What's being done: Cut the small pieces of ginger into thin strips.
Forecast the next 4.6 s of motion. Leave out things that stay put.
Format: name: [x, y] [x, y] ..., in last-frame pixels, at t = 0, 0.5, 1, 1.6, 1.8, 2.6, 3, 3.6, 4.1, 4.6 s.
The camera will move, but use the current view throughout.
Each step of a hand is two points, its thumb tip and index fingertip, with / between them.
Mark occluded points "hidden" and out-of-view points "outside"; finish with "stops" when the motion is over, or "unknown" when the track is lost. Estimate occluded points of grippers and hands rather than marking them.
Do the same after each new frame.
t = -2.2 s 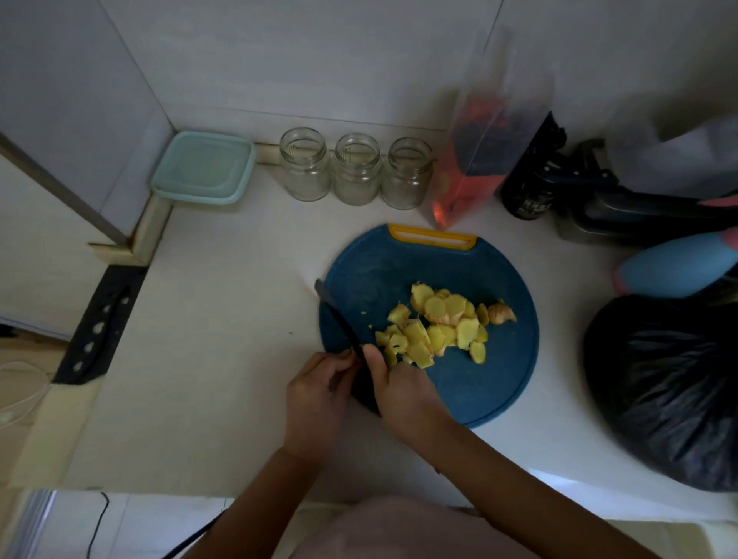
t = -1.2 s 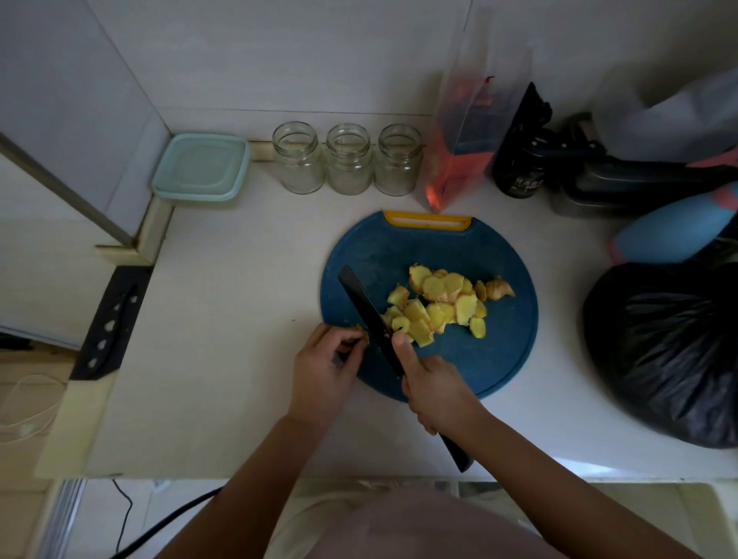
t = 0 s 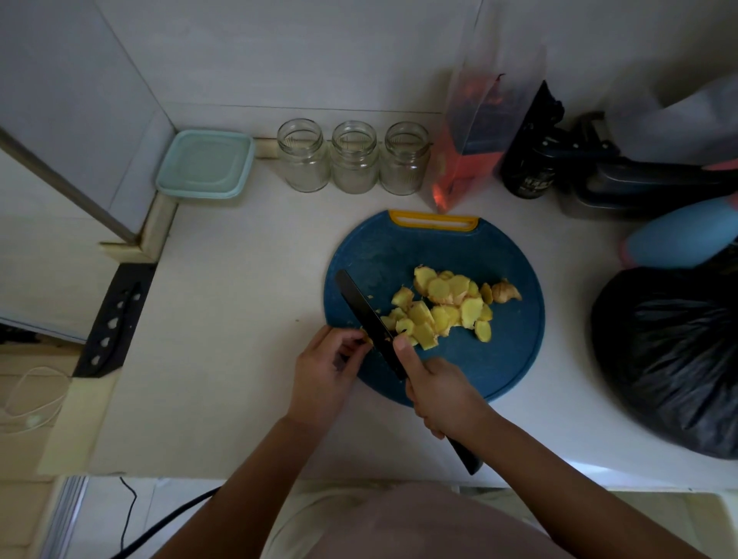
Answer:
black kitchen knife: [401, 369] [397, 372] [390, 367] [384, 358] [398, 370] [408, 376] [400, 372] [397, 373] stops
right hand: [393, 340]/[415, 390] [387, 344]/[416, 395] [386, 349]/[405, 399] [381, 331]/[392, 370] [394, 341]/[413, 390] [404, 350]/[419, 404] [397, 349]/[421, 403] [390, 345]/[419, 399] stops

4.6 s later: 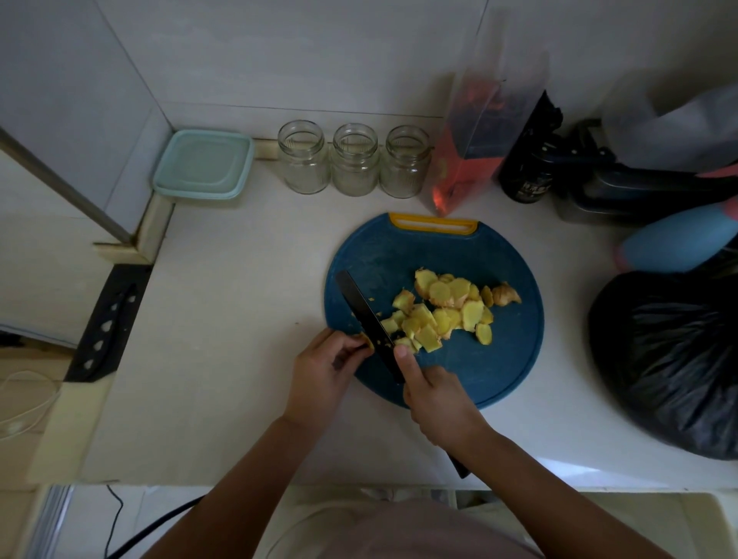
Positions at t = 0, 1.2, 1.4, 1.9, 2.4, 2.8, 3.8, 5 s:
black kitchen knife: [398, 371] [390, 369] [389, 369] [383, 362] [412, 366] [431, 354] [523, 342] [612, 327]
left hand: [367, 350]/[364, 345] [364, 348]/[360, 351] [364, 349]/[361, 351] [362, 347]/[363, 338] [364, 352]/[367, 334] [368, 341]/[368, 331] [423, 351]/[415, 296] [520, 293]/[519, 272]
right hand: [393, 348]/[421, 402] [387, 350]/[412, 404] [386, 348]/[411, 402] [375, 333]/[388, 383] [407, 341]/[422, 382] [432, 325]/[450, 382] [531, 337]/[545, 344] [593, 329]/[625, 373]

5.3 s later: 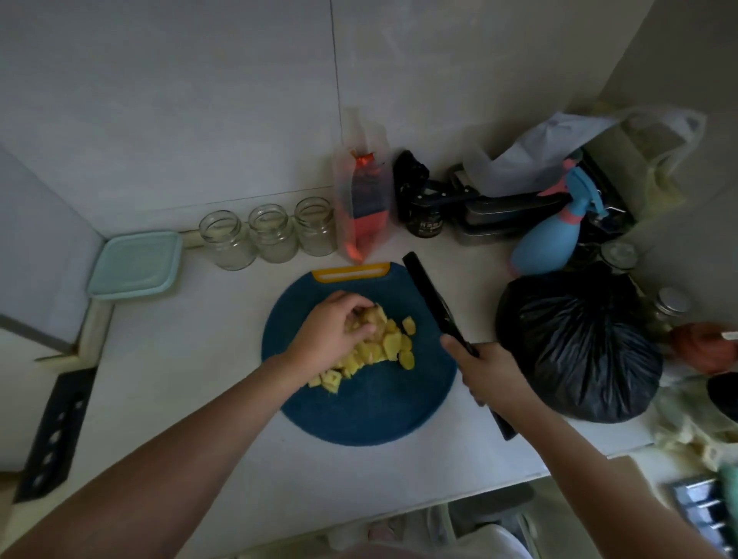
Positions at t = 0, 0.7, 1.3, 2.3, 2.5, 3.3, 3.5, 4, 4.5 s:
black kitchen knife: [457, 340] [361, 407] [354, 396] [356, 407] [355, 399] [327, 376] [342, 379] [352, 389] [352, 388]
unpeeled ginger knob: [367, 316] [286, 366] [313, 380] stops
left hand: [374, 326]/[374, 306] [290, 377]/[281, 360] [320, 388]/[311, 377] [321, 383]/[312, 380] [320, 388]/[312, 381] [317, 379]/[307, 377] stops
right hand: [440, 335]/[465, 371] [350, 382]/[379, 425] [345, 381]/[373, 425] [347, 400]/[381, 440] [349, 393]/[369, 422] [322, 353]/[340, 384] [334, 354]/[360, 391] [341, 363]/[375, 403] [342, 362]/[376, 403]

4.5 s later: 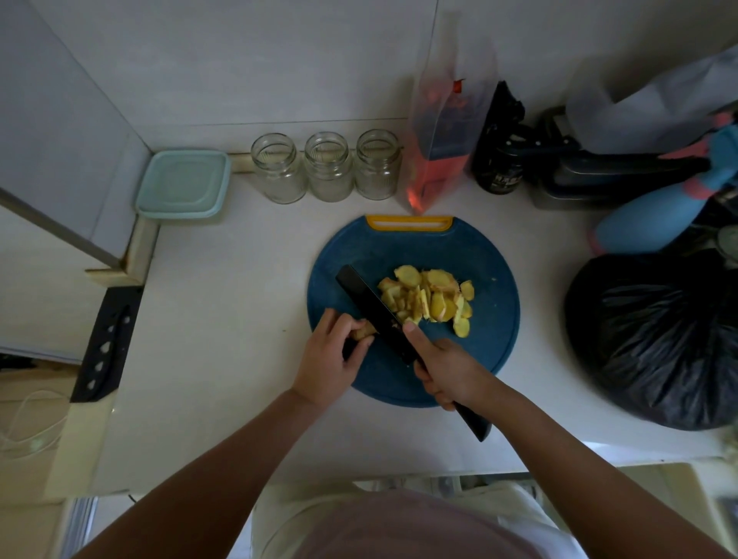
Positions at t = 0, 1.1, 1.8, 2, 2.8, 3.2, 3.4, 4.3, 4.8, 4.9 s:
black kitchen knife: [407, 349] [375, 329] [393, 342] [394, 343] [376, 338] [399, 341] [396, 350] stops
right hand: [400, 320]/[431, 369] [374, 307]/[384, 347] [385, 314]/[412, 361] [386, 314]/[410, 362] [371, 320]/[389, 356] [394, 316]/[416, 359] [390, 325]/[420, 369] [385, 330]/[415, 379] [384, 325]/[410, 374] [383, 323]/[410, 372]

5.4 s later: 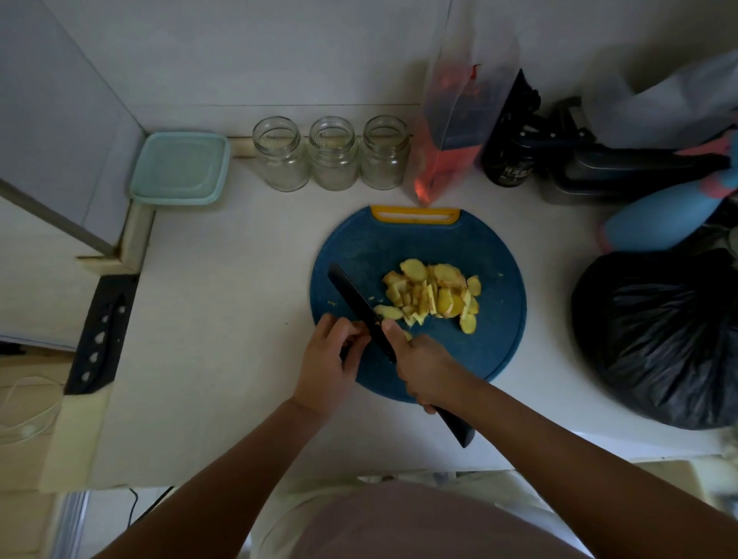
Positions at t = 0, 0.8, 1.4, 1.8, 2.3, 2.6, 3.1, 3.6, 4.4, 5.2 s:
black kitchen knife: [393, 352] [391, 338] [387, 344] [379, 345] [399, 338] [394, 343] [391, 345] [386, 345] [396, 345] [388, 344]
right hand: [385, 321]/[397, 357] [389, 312]/[416, 358] [382, 318]/[405, 363] [373, 321]/[389, 354] [397, 312]/[419, 357] [390, 315]/[417, 366] [386, 317]/[411, 364] [379, 319]/[403, 361] [390, 320]/[415, 362] [385, 319]/[408, 367]

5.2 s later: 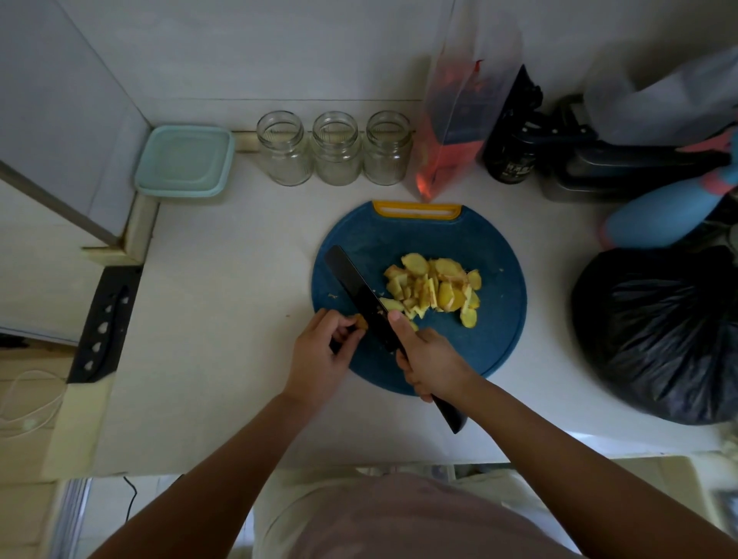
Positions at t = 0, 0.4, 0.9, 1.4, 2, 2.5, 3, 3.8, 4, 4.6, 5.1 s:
black kitchen knife: [389, 335] [387, 335] [385, 335] [383, 333] [378, 332] [373, 338] [391, 341] [388, 354] [387, 350] [392, 342] [393, 340]
left hand: [357, 331]/[352, 327] [357, 332]/[353, 328] [353, 333]/[350, 330] [352, 332]/[348, 331] [351, 331]/[347, 333] [352, 331]/[352, 327] [348, 326]/[351, 309] [367, 337]/[352, 350] [365, 336]/[356, 348] [377, 336]/[364, 346] [376, 333]/[365, 343]
right hand: [386, 311]/[409, 359] [385, 310]/[407, 360] [383, 308]/[405, 353] [378, 304]/[402, 349] [375, 303]/[400, 347] [366, 311]/[381, 360] [386, 315]/[399, 356] [381, 327]/[401, 378] [379, 324]/[399, 373] [392, 322]/[419, 369] [389, 318]/[416, 364]

